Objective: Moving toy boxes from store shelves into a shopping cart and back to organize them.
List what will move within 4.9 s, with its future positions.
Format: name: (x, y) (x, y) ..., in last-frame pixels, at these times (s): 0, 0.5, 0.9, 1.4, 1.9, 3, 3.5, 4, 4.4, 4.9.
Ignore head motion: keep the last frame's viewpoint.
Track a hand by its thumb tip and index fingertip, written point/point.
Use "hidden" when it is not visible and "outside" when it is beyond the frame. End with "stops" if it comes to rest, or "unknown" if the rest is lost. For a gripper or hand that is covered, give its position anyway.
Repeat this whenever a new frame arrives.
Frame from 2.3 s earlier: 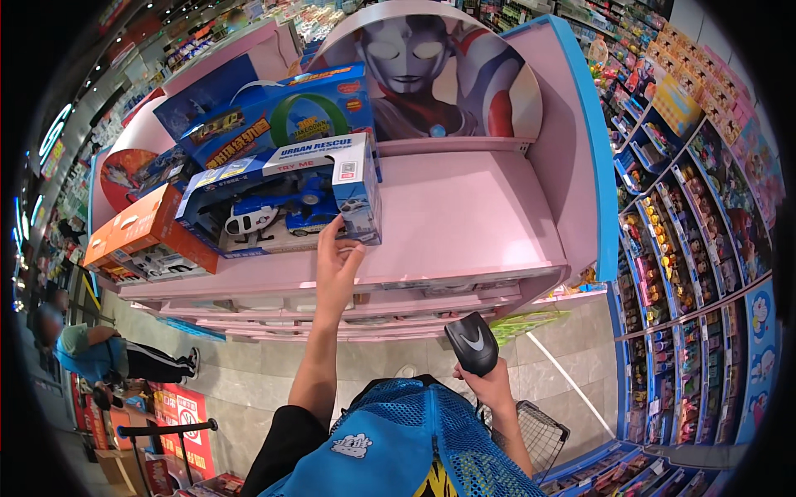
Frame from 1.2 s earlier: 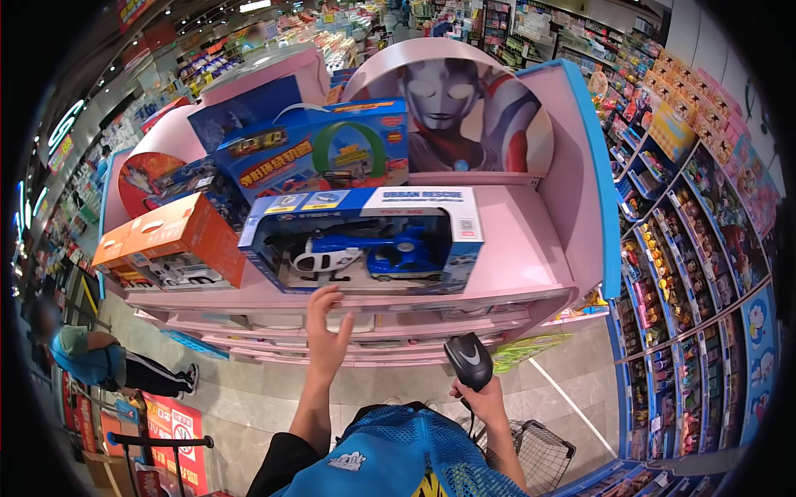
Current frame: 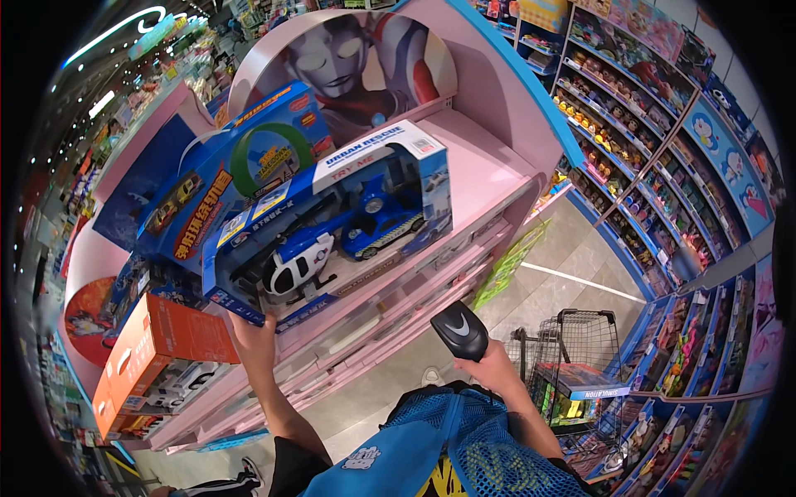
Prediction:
Urban Rescue helicopter and police car toy box: (333, 230) (331, 228) (330, 236) (336, 244) (330, 235) (556, 288) (567, 306) (597, 311) (631, 317) (640, 336)
black handheld barcode scanner: (460, 332) (496, 321) (506, 277) (485, 198) (498, 194) (616, 376) (621, 375) (643, 387) (628, 409) (619, 412)
left hand: (268, 308)/(240, 293) (246, 304)/(223, 283) (262, 317)/(226, 297) (259, 332)/(236, 305) (241, 325)/(240, 294) (471, 271)/(479, 277) (501, 285)/(506, 292) (571, 298)/(551, 257) (598, 313)/(615, 271) (608, 329)/(634, 330)
right hand: (456, 364)/(456, 347) (492, 351)/(492, 337) (498, 308)/(496, 292) (476, 225)/(476, 213) (489, 222)/(488, 212) (608, 397)/(619, 378) (615, 396)/(621, 382) (632, 399)/(633, 396) (618, 416)/(619, 416) (611, 410)/(608, 412)

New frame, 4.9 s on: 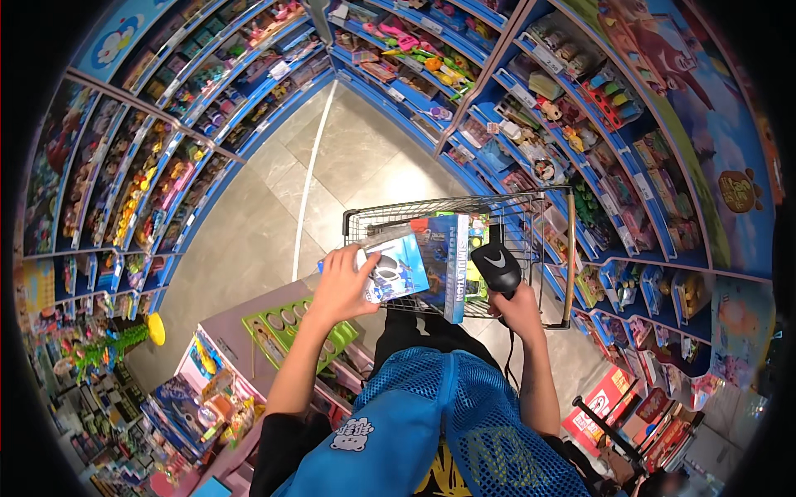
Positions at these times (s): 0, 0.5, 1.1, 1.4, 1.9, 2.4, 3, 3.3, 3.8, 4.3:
Urban Rescue helicopter and police car toy box: (386, 267) (387, 246) (398, 236) (401, 236) (395, 234) stops
black handheld barcode scanner: (496, 268) (485, 288) (483, 272) (475, 270) (465, 266) (459, 259) (453, 256) (450, 260) (456, 262) (471, 258)
left hand: (373, 302)/(374, 253) (372, 276)/(392, 239) (385, 257)/(398, 220) (397, 261)/(396, 229) (412, 281)/(406, 265) (446, 305)/(433, 276) (447, 296)/(428, 273) (444, 299)/(423, 274) (446, 299)/(424, 276) (437, 289)/(420, 278)
right hand: (491, 293)/(493, 288) (478, 306)/(483, 307) (472, 286)/(479, 286) (466, 284)/(470, 281) (454, 279)/(458, 277) (451, 274)/(453, 271) (446, 274)/(450, 270) (443, 276)/(448, 270) (448, 277)/(453, 272) (465, 278)/(471, 270)

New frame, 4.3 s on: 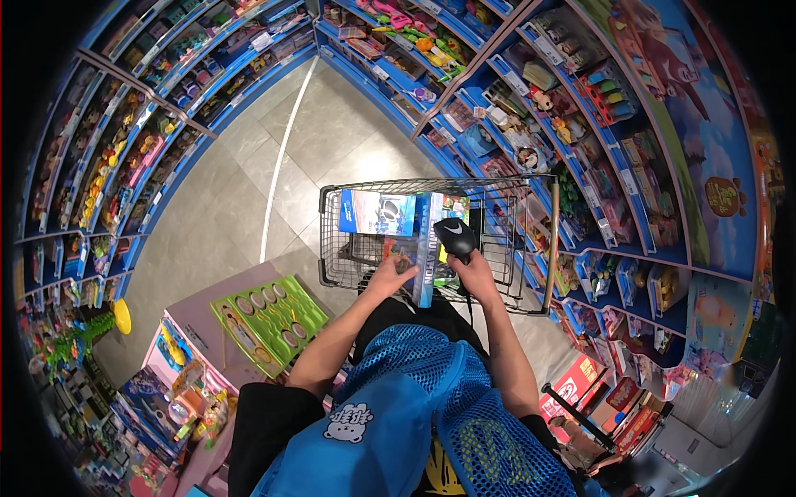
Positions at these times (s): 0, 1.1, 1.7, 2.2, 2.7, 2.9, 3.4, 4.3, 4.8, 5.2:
black handheld barcode scanner: (455, 239) (448, 326) (401, 453) outside outside outside outside outside stops
left hand: (416, 271)/(398, 259) (414, 385)/(410, 382) (412, 484)/(410, 481) outside outside outside outside outside outside outside
right hand: (449, 259)/(455, 252) (469, 340)/(467, 336) (424, 447)/(426, 447) outside outside outside outside outside stops

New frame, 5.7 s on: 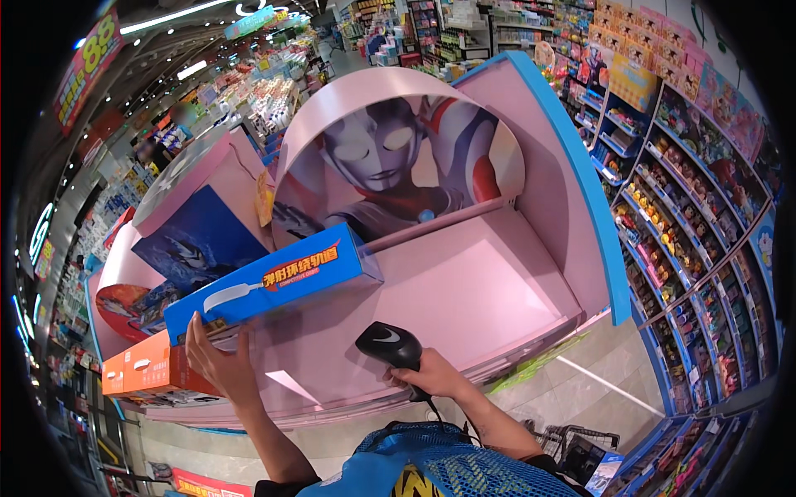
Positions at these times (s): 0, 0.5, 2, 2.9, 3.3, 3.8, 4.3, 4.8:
black handheld barcode scanner: (389, 345) (382, 354) (441, 476) outside outside outside outside outside
blue loop race track toy box: (271, 286) (291, 321) (344, 356) (586, 432) (534, 370) (500, 379) (536, 421) (559, 427)
left hand: (243, 330)/(195, 315) (261, 360)/(213, 318) (282, 400)/(247, 386) (570, 447)/(589, 412) (516, 358)/(522, 353) (496, 358)/(509, 357) (535, 432)/(549, 394) (551, 452)/(586, 435)
right hand: (394, 373)/(388, 371) (389, 383)/(389, 369) (425, 494)/(429, 481) outside outside outside outside outside

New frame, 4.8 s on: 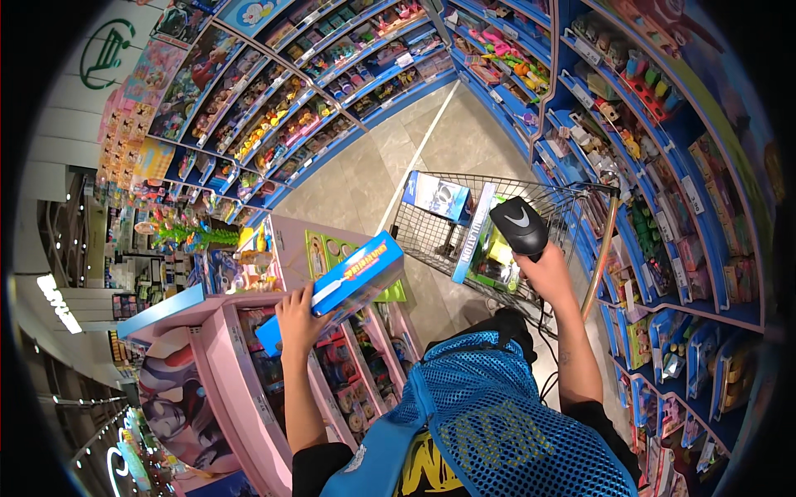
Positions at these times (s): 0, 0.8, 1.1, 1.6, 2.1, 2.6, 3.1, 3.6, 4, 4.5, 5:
black handheld barcode scanner: (519, 227) (539, 253) (506, 256) (478, 257) (468, 243) (453, 245) (461, 240) (520, 248) (521, 251) (478, 274) (490, 219)
blue loop race track toy box: (333, 291) (377, 231) (397, 215) (392, 219) (382, 209) (385, 228) (360, 233) (352, 218) (362, 250) (375, 285) (359, 317)
left hand: (332, 313)/(308, 284) (411, 235)/(422, 220) (433, 229)/(437, 218) (405, 223)/(418, 206) (370, 224)/(376, 184) (355, 237)/(355, 210) (340, 255)/(328, 225) (297, 272)/(290, 257) unknown
right hand: (515, 257)/(517, 247) (523, 275)/(528, 272) (491, 280)/(505, 269) (464, 278)/(483, 269) (458, 267)/(472, 258) (443, 268)/(461, 255) (456, 266)/(470, 252) (515, 275)/(521, 265) (519, 285)/(519, 273) (498, 307)/(491, 279) (491, 253)/(483, 232)

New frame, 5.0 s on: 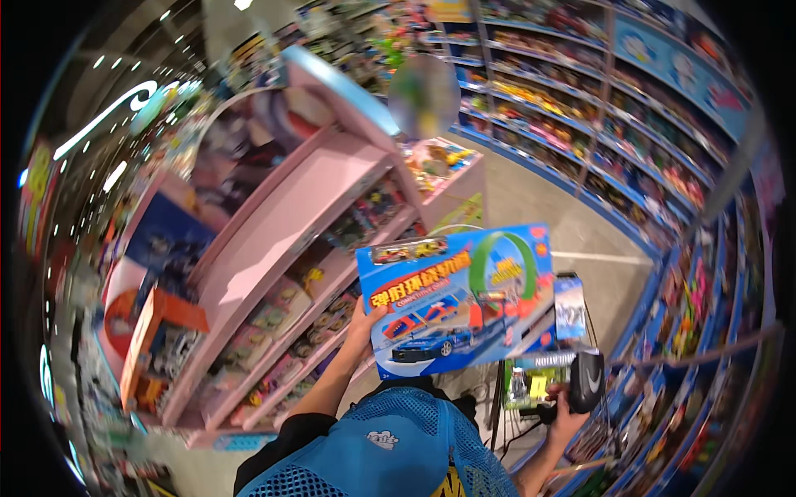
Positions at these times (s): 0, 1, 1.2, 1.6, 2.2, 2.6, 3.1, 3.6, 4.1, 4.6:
black handheld barcode scanner: (585, 380) (388, 205) (350, 177) (300, 157) (276, 169) stops
blue loop race track toy box: (456, 302) (259, 250) (234, 232) (221, 219) stops
left hand: (382, 307)/(378, 290) (212, 314)/(207, 300) (203, 296)/(194, 286) (195, 272)/(195, 268) (183, 260)/(184, 260) (190, 260)/(187, 264) (199, 265)/(196, 270) (198, 267)/(197, 274) (196, 268)/(195, 275) (196, 264)/(190, 275)
right hand: (559, 392)/(572, 378) (379, 229)/(394, 208) (341, 202)/(355, 180) (294, 172)/(300, 165) (272, 177)/(273, 180) (271, 176)/(272, 179) (275, 179)/(276, 180) stops

